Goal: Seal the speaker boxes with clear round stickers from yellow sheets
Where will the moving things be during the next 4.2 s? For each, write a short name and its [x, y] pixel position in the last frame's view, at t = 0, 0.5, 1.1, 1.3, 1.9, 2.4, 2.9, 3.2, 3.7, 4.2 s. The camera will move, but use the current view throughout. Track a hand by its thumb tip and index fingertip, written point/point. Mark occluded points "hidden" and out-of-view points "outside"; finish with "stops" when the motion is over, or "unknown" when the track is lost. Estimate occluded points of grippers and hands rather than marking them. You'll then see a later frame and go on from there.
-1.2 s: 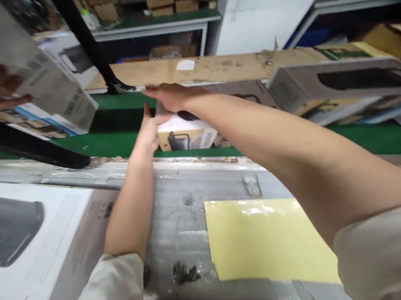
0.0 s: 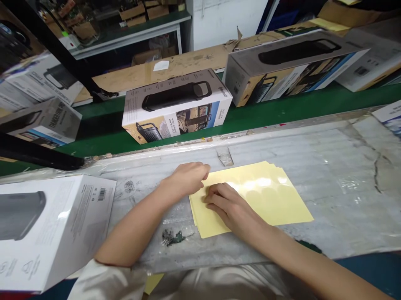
speaker box: [175, 107] [175, 107] [175, 107] [175, 107] [167, 111] [161, 103] [152, 111] stops
yellow sticker sheet: [251, 198] [236, 177] [223, 145] [223, 145] [223, 145] [249, 186] [243, 200] [246, 203] stops
clear round sticker: hidden [214, 139] [150, 75] [150, 80] hidden hidden hidden hidden hidden hidden
left hand: [197, 183]/[202, 182] [177, 110]/[180, 112] [149, 84]/[154, 86] [147, 84]/[152, 87] [147, 83]/[150, 83] [157, 80]/[154, 76] [207, 181]/[211, 172] [211, 202]/[209, 173] [208, 205]/[207, 169] [207, 204]/[204, 172]
right hand: [209, 202]/[205, 208] [217, 137]/[223, 140] [151, 76]/[151, 69] [152, 82]/[149, 74] [153, 86]/[154, 74] [234, 160]/[227, 145] [255, 200]/[255, 194] [224, 186]/[217, 192] [207, 184]/[207, 192] [214, 183]/[209, 191]

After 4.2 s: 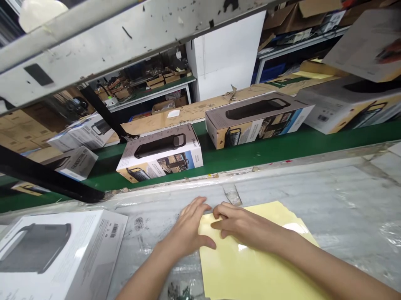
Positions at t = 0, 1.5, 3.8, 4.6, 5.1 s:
speaker box: [160, 154] [160, 154] [137, 161] [128, 162] [128, 162]
yellow sticker sheet: [257, 254] [266, 256] stops
left hand: [217, 251]/[212, 210] [192, 150]/[190, 145] [180, 139]/[181, 148] [218, 227]/[225, 230] [217, 225]/[228, 229]

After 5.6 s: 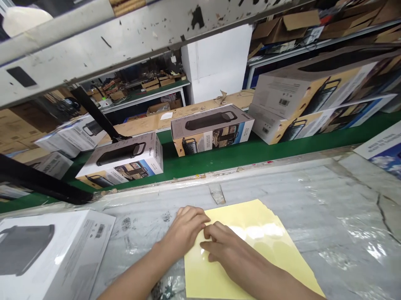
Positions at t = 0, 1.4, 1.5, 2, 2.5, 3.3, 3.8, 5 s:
speaker box: [211, 131] [211, 131] [211, 131] [211, 131] [196, 128] [191, 130] [189, 132] [184, 133]
clear round sticker: hidden hidden hidden [227, 230] [197, 133] [190, 138] [186, 138] hidden
left hand: [203, 224]/[209, 223] [197, 228]/[206, 227] [197, 228]/[207, 227] [200, 231]/[212, 232] [194, 140]/[195, 131] [192, 147]/[190, 134] [186, 141]/[186, 136] [180, 142]/[180, 135]
right hand: [218, 250]/[210, 258] [206, 249]/[200, 258] [206, 249]/[202, 260] [233, 235]/[242, 241] [203, 135]/[201, 133] [196, 137]/[192, 135] [190, 135]/[185, 133] [189, 129]/[185, 125]

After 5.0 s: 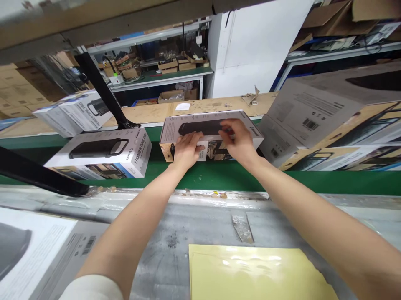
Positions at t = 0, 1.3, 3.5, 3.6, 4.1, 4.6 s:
speaker box: [210, 136] [199, 147] [196, 154] [198, 153] [189, 159] [186, 159]
left hand: [201, 145]/[203, 137] [221, 291]/[234, 269] [147, 147]/[145, 144] [148, 148]/[148, 145] [142, 149]/[146, 143] [139, 149]/[143, 143]
right hand: [220, 132]/[215, 126] [242, 288]/outside [201, 137]/[206, 132] [194, 136]/[199, 132] [133, 141]/[133, 135] [136, 141]/[131, 136]

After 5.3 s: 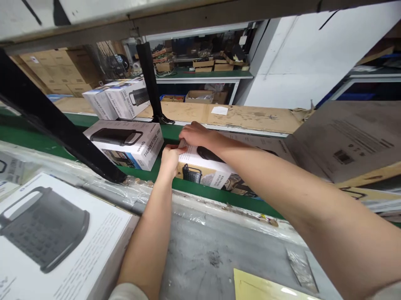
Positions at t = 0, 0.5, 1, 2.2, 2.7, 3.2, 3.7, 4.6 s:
speaker box: [124, 143] [124, 143] [134, 142] [116, 138] stops
speaker box: [229, 167] [226, 164] [224, 160] [224, 160] [211, 162] [209, 161] [206, 160] [200, 159]
clear round sticker: hidden hidden hidden outside [213, 123] [211, 124] [203, 124] [195, 124]
right hand: [188, 138]/[180, 138] outside/[325, 287] outside outside [215, 125]/[217, 118] [215, 127]/[212, 121] [205, 126]/[204, 117] [196, 128]/[195, 121]

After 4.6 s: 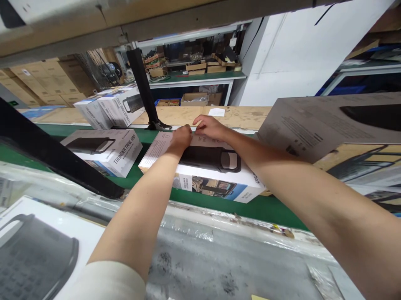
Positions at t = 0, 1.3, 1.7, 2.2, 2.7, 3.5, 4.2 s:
speaker box: [202, 167] [207, 166] [208, 173] [226, 194] [226, 194] [123, 153] [118, 145]
clear round sticker: hidden hidden hidden hidden hidden [215, 191] [174, 139]
left hand: [186, 134]/[190, 133] [245, 145]/[226, 133] [241, 167]/[234, 142] outside outside [186, 151]/[175, 133] [171, 145]/[165, 138]

